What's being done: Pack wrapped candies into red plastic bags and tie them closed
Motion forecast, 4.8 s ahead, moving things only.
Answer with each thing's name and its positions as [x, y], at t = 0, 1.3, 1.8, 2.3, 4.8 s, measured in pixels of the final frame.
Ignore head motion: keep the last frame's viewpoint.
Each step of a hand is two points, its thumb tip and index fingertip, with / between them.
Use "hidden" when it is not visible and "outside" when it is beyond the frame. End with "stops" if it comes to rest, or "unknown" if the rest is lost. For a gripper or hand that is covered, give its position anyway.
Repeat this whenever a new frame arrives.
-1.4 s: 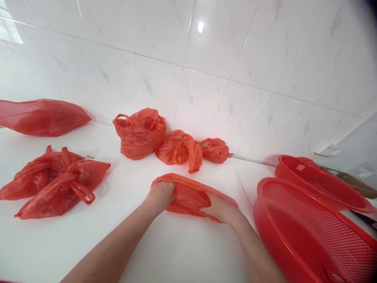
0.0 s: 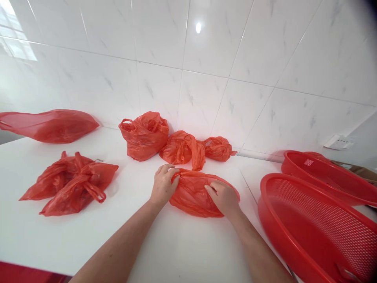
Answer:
large red mesh colander: [318, 230] hidden hidden [365, 269] outside
handful of red-and-white wrapped candies: hidden hidden hidden [356, 243] [199, 198]
left hand: [176, 175]/[179, 172] [177, 176]/[171, 169] [176, 176]/[172, 172] [175, 177]/[173, 172] [180, 180]/[181, 182]

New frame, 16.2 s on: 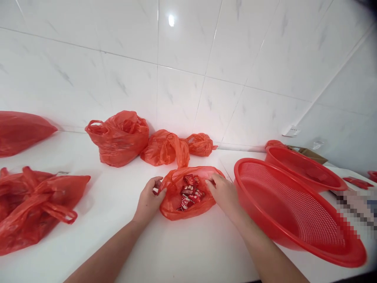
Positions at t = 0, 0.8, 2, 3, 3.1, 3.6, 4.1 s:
red plastic bag: [190, 193] [191, 194] [178, 194] [181, 196] [180, 196] [186, 199] [183, 199]
left hand: [165, 187]/[164, 179] [165, 180]/[166, 182] [166, 191]/[164, 167] [176, 174]/[177, 175] [178, 175]/[179, 177] [184, 184]/[181, 170] [176, 174]/[180, 176]
right hand: [210, 180]/[211, 185] [218, 181]/[217, 184] unknown

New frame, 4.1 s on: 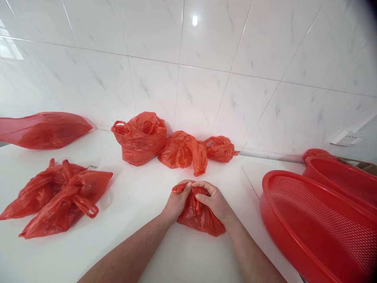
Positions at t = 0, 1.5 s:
red plastic bag: [199, 212] [212, 216]
left hand: [192, 182]/[197, 184] [203, 215]/[206, 188]
right hand: [197, 194]/[193, 186] [214, 184]/[211, 178]

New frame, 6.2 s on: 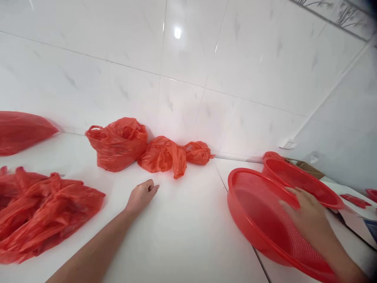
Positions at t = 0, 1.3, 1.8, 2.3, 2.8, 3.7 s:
left hand: [158, 186]/[149, 193] [152, 187]/[154, 189] [153, 191]/[155, 189] [159, 194]/[159, 193] [161, 199]/[163, 197] [160, 199]/[158, 195]

